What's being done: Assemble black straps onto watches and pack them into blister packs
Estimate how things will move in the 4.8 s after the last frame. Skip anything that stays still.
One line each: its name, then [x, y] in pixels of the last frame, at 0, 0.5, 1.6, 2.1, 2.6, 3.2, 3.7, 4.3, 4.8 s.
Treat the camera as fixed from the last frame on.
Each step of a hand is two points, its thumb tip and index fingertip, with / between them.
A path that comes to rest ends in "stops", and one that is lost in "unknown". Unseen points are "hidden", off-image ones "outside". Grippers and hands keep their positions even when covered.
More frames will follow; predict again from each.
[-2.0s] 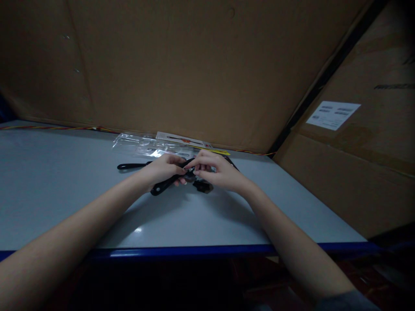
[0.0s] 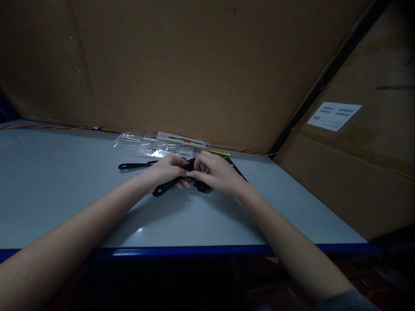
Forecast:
black two-handled spokeshave tool: [189, 168] [190, 165] [192, 166] [190, 165] [194, 160] [191, 161] [207, 144] [217, 133] [190, 159]
clear plastic blister shell: [154, 145] [154, 145] [154, 145] [154, 145] [154, 145] [154, 145] [160, 145] [155, 138] [190, 158]
left hand: [190, 175]/[194, 171] [192, 178]/[197, 167] [193, 174]/[197, 168] [191, 173]/[197, 166] [192, 171]/[198, 160] [179, 163]/[197, 152] [153, 156]/[155, 137] [159, 148]/[159, 134] [179, 160]/[189, 155]
right hand: [190, 174]/[198, 171] [193, 168]/[200, 171] [198, 166]/[204, 166] [192, 171]/[200, 173] [197, 162]/[199, 169] [200, 164]/[198, 163] [210, 148]/[213, 159] [221, 138]/[223, 150] [193, 158]/[193, 161]

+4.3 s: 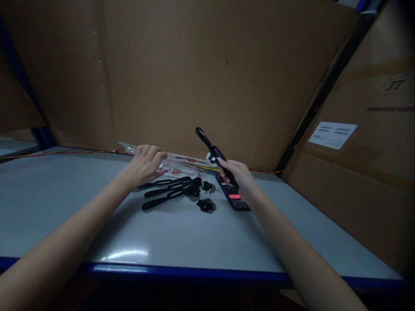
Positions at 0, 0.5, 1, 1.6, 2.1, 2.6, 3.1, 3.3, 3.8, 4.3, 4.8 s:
black two-handled spokeshave tool: [216, 155] [192, 179] [183, 181] [182, 174] [187, 169] [206, 169] [186, 201] [181, 197] [181, 198] [197, 174] [193, 173]
clear plastic blister shell: [162, 161] [190, 179] [177, 179] [180, 177] [182, 170] [164, 170] [177, 207] [175, 204] [175, 205] [158, 178] [185, 189]
left hand: [165, 169]/[166, 157] [182, 180]/[191, 175] [182, 182]/[189, 173] [176, 172]/[174, 148] [183, 180]/[188, 160] [165, 150]/[179, 162] [188, 212]/[196, 202] [187, 203]/[192, 195] [188, 203]/[194, 193] [173, 157]/[179, 172] [187, 163]/[191, 174]
right hand: [219, 160]/[222, 170] [193, 179]/[195, 181] [185, 191]/[183, 180] [187, 187]/[187, 171] [190, 180]/[196, 165] [218, 175]/[221, 170] [196, 198]/[202, 185] [205, 174]/[209, 169] [195, 195]/[192, 187] [211, 176]/[213, 177] [195, 179]/[199, 182]

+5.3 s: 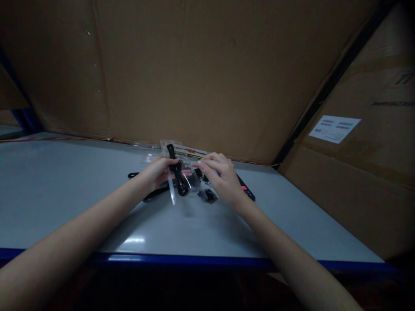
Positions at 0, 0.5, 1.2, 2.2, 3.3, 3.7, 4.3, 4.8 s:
black two-handled spokeshave tool: [176, 168] [155, 160] [157, 161] [132, 148] [141, 145] [152, 131] hidden hidden
clear plastic blister shell: [180, 172] [160, 165] [162, 166] [133, 148] [140, 142] [151, 130] [205, 187] hidden
yellow backing card: [199, 157] [199, 157] [192, 154] [198, 177] hidden hidden [164, 146] [179, 157]
left hand: [179, 163]/[183, 159] [161, 155]/[164, 155] [161, 156]/[163, 153] [139, 145]/[133, 141] [155, 145]/[152, 140] [177, 154]/[175, 147] [161, 145]/[164, 149] [161, 145]/[160, 144]
right hand: [199, 164]/[194, 171] [206, 167]/[203, 165] [207, 157]/[205, 159] [218, 173]/[217, 176] [205, 172]/[204, 174] [198, 172]/[197, 170] [202, 164]/[209, 176] [200, 172]/[195, 167]

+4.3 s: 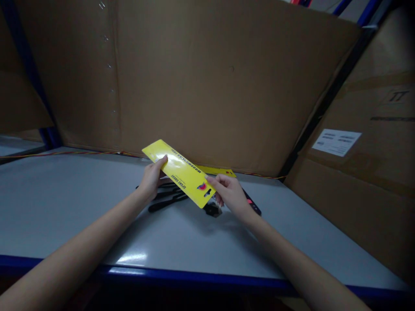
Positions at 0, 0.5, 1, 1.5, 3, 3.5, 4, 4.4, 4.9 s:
clear plastic blister shell: [211, 200] hidden hidden hidden [103, 178] stops
yellow backing card: [180, 171] [186, 176] [199, 172] [158, 143] hidden hidden hidden hidden hidden
second clear plastic blister shell: hidden hidden hidden [182, 169] [185, 167] [190, 171] [177, 171] stops
black two-handled spokeshave body: [167, 185] [167, 185] [167, 185] [167, 185] [167, 185] [167, 185] [166, 186] [165, 177] [180, 181]
left hand: [169, 159]/[172, 162] [169, 159]/[168, 158] [172, 164]/[171, 160] [144, 146]/[133, 142] [156, 173]/[159, 168] [179, 178]/[175, 173] [174, 189]/[166, 187] [176, 179]/[171, 173] [185, 177]/[190, 176]
right hand: [208, 177]/[215, 190] [206, 185]/[201, 180] [224, 170]/[221, 167] [228, 164]/[223, 164] [227, 167]/[225, 168] [218, 176]/[219, 177] [212, 183]/[213, 184] [212, 183]/[212, 183] [215, 193]/[217, 188]

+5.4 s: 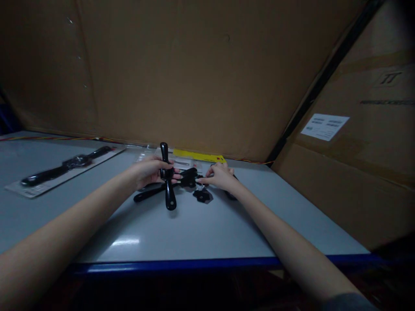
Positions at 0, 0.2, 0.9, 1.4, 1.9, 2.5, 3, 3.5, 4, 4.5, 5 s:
black two-handled spokeshave body: [167, 173] [167, 173] [167, 174] [167, 175] [167, 175] [181, 183] [184, 186] [183, 185] [188, 186] [187, 185] [184, 184]
small black cap plate: [205, 174] [206, 173] [208, 170] [213, 171] [209, 172] [200, 173] [200, 174] [199, 170] [192, 181] [192, 183] [189, 183]
small silver blade: hidden hidden hidden [203, 181] [205, 176] [190, 181] [189, 183] [189, 185] hidden hidden hidden
left hand: [174, 168]/[177, 163] [174, 170]/[177, 163] [176, 167]/[177, 163] [176, 167]/[179, 163] [178, 168]/[179, 164] [189, 172]/[193, 175] [189, 180]/[196, 175] [191, 183]/[196, 177] [189, 174]/[196, 176] [190, 175]/[196, 173] [187, 182]/[192, 177]
right hand: [197, 180]/[207, 179] [195, 181]/[205, 181] [201, 175]/[205, 173] [202, 181]/[208, 180] [200, 183]/[208, 180] [188, 182]/[189, 177] [187, 180]/[190, 173] [195, 173]/[200, 167] [188, 178]/[188, 170] [189, 172]/[192, 167] [213, 185]/[217, 182]

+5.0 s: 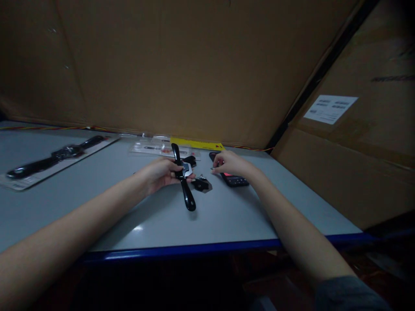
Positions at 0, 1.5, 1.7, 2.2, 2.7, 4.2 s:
small silver thumb screw: [213, 169] [187, 172] [187, 171] [188, 167] [187, 169] [186, 171]
right hand: [211, 173]/[216, 170] [189, 174]/[188, 170] [189, 178]/[187, 170] [189, 163]/[193, 165] [187, 168]/[189, 171] [186, 172]/[186, 174]

